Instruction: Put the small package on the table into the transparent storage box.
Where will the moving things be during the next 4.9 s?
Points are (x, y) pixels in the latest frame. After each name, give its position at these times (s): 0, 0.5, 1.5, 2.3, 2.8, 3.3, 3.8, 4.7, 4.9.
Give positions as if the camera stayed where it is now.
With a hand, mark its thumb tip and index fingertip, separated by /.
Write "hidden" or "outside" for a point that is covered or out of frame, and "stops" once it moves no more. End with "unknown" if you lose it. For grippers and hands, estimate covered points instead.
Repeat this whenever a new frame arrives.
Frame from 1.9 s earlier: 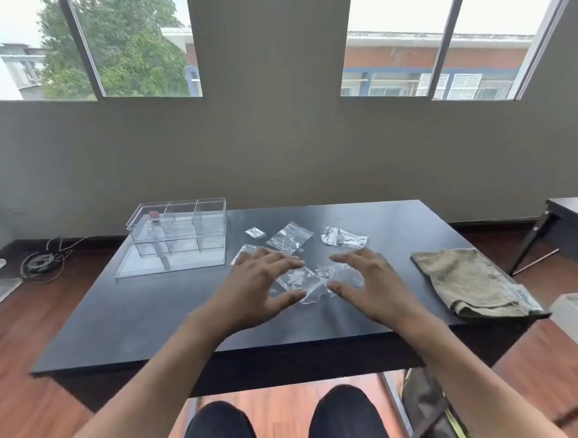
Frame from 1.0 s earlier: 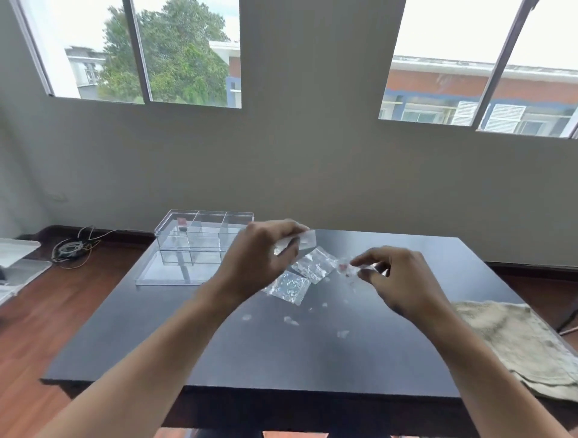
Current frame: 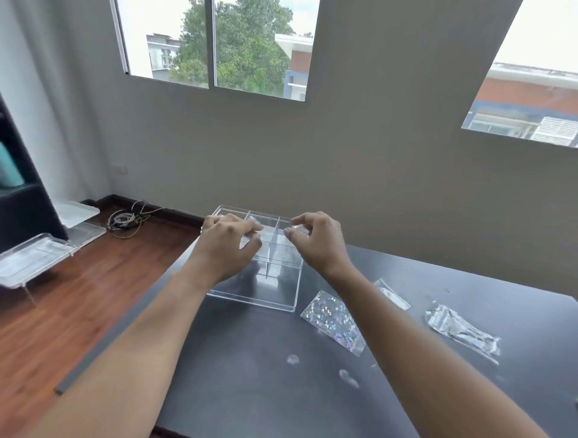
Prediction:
clear plastic packet: (254, 230) (262, 240) (255, 239) (255, 239) (255, 239) (255, 239) (255, 239) hidden hidden
large glitter packet: (334, 321) (334, 321) (340, 325) (263, 198) hidden hidden hidden hidden hidden
clear packet of silver bits: (391, 295) (385, 297) (372, 302) (363, 227) (286, 236) (280, 245) (285, 249) hidden hidden
left hand: (257, 232)/(262, 227) (266, 237)/(263, 247) (330, 324)/(330, 301) (246, 204)/(239, 213) (220, 227)/(214, 236) (236, 213)/(231, 222) (235, 217)/(233, 235) (262, 230)/(260, 240) (292, 243)/(295, 235)
right hand: (288, 227)/(290, 225) (288, 240)/(293, 260) (356, 305)/(365, 286) (368, 226)/(362, 223) (289, 240)/(284, 236) (289, 236)/(308, 252) (291, 227)/(306, 249) (320, 227)/(307, 241) (376, 240)/(357, 250)

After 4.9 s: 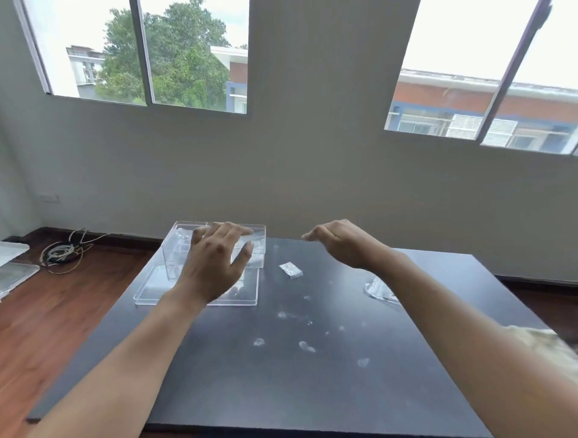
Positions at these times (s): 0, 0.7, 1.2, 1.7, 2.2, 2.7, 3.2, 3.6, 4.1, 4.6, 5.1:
tiny white packet: (290, 269) (300, 274) (284, 253) (183, 230) hidden hidden hidden hidden hidden hidden hidden
crinkled silvery packet: (380, 291) (389, 292) (391, 288) (256, 228) (182, 241) (196, 245) (188, 240) hidden hidden hidden hidden
transparent box lid: (194, 288) (194, 288) (194, 288) (194, 288) (194, 288) (194, 288) (194, 288) (194, 288) (194, 288) (194, 288) (182, 294)
left hand: (247, 243)/(249, 237) (300, 269)/(301, 268) (277, 254)/(281, 255) (178, 227)/(185, 224) (176, 234)/(186, 232) (188, 235)/(192, 250) (184, 234)/(190, 242) (183, 237)/(191, 247) (186, 236)/(189, 251) (184, 235)/(184, 243) (197, 242)/(194, 243)
right hand: (317, 230)/(304, 242) (405, 302)/(413, 310) (407, 293)/(413, 307) (285, 240)/(280, 243) (219, 237)/(227, 246) (226, 237)/(223, 238) (202, 240)/(213, 228) (199, 260)/(215, 257) (206, 254)/(212, 252) (214, 245)/(226, 266) (209, 301)/(214, 292)

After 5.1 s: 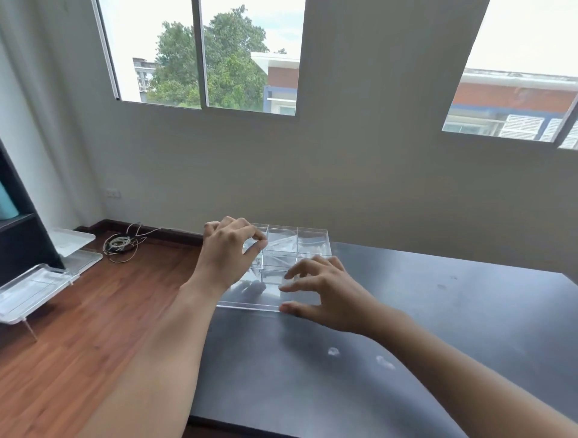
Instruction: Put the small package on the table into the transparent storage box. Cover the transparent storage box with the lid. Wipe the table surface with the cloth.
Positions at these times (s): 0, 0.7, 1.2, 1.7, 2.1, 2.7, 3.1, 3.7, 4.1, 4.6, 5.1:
transparent box lid: (257, 294) (275, 235) (268, 213) (268, 223) (278, 226) (272, 233) (270, 234) stops
left hand: (264, 242)/(261, 243) (233, 206)/(234, 205) (244, 217)/(225, 196) (247, 221)/(226, 210) (257, 234)/(236, 225) (249, 230)/(234, 224) (236, 230)/(229, 223) (262, 237)/(262, 231) (322, 264)/(322, 257) (570, 350)/(556, 329) outside
right hand: (282, 304)/(283, 294) (310, 226)/(311, 238) (291, 202)/(296, 200) (296, 267)/(287, 195) (310, 255)/(292, 212) (296, 258)/(288, 220) (279, 257)/(283, 217) (330, 240)/(326, 233) (420, 267)/(407, 262) outside outside

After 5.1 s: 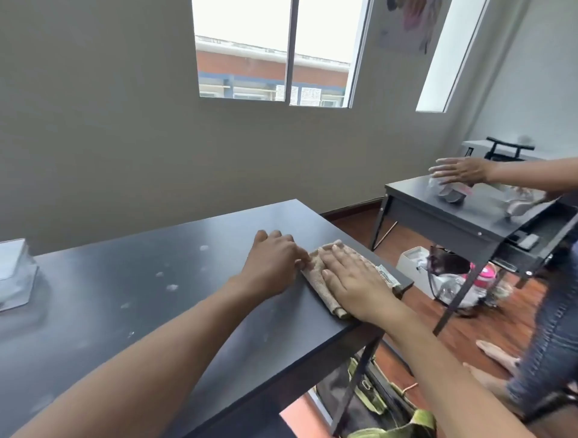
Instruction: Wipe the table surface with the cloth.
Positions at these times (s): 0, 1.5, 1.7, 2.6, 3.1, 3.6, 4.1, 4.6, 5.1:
beige cloth: (348, 278) (135, 281) (71, 337) (71, 359) (118, 351) (159, 337) (134, 315) (189, 237) (147, 260)
left hand: (302, 256)/(312, 257) (19, 347)/(50, 310) (10, 346)/(46, 310) (10, 346)/(42, 310) (60, 323)/(90, 302) (101, 306)/(122, 291) (88, 303)/(105, 290) (88, 304)/(102, 283) (86, 311)/(105, 290)
right hand: (324, 268)/(322, 248) (144, 289)/(140, 263) (81, 370)/(61, 332) (140, 367)/(105, 347) (147, 383)/(117, 358) (148, 389)/(129, 358) (160, 340)/(150, 305) (197, 241)/(203, 225) (203, 267)/(198, 246)

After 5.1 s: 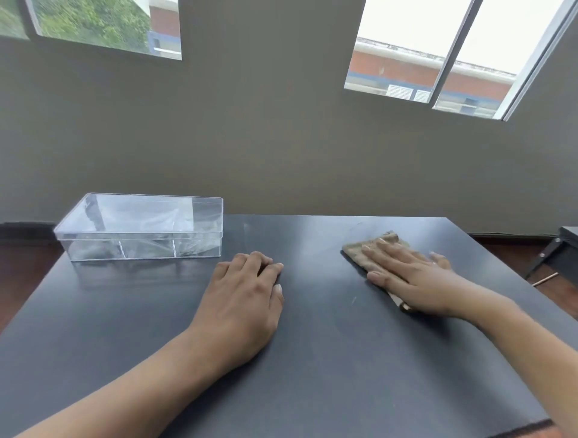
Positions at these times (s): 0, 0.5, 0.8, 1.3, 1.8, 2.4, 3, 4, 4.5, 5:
beige cloth: (390, 265) (371, 305) (399, 255) (375, 304) (347, 234) (380, 267) (405, 278) (451, 362) (432, 335) (440, 240)
left hand: (279, 285)/(280, 266) (279, 289)/(282, 266) (280, 288)/(283, 265) (289, 284)/(285, 261) (279, 275)/(283, 261) (277, 276)/(278, 254) (276, 282)/(283, 266) (329, 289)/(340, 281) (327, 289)/(336, 284) (323, 286)/(334, 283)
right hand: (373, 273)/(362, 247) (349, 324)/(328, 289) (375, 250)/(370, 231) (361, 322)/(337, 287) (325, 236)/(317, 218) (352, 266)/(339, 245) (379, 272)/(368, 250) (431, 390)/(406, 334) (413, 369)/(384, 327) (415, 238)/(413, 224)

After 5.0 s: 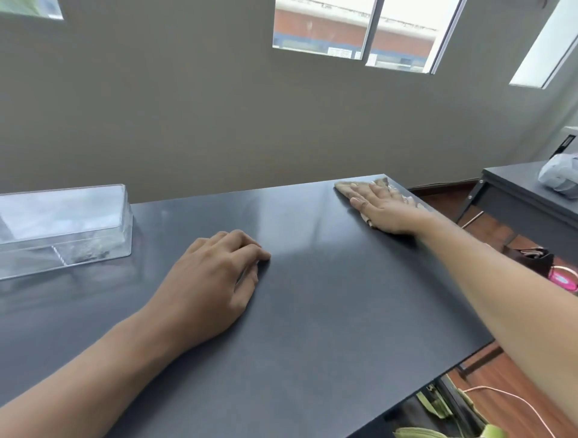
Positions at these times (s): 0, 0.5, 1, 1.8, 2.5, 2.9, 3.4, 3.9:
beige cloth: (377, 197) (417, 248) (381, 180) (387, 272) (358, 199) (347, 244) (288, 217) (238, 222)
left hand: (253, 267)/(267, 260) (249, 274)/(272, 270) (251, 265)/(279, 266) (256, 267)/(281, 264) (254, 266)/(278, 262) (215, 276)/(244, 264) (172, 305)/(181, 282) (168, 292)/(169, 273)
right hand: (352, 198)/(351, 185) (410, 254)/(385, 235) (351, 177)/(362, 171) (361, 320)/(346, 255) (326, 206)/(332, 186) (305, 262)/(311, 223) (246, 228)/(253, 204) (209, 241)/(199, 216)

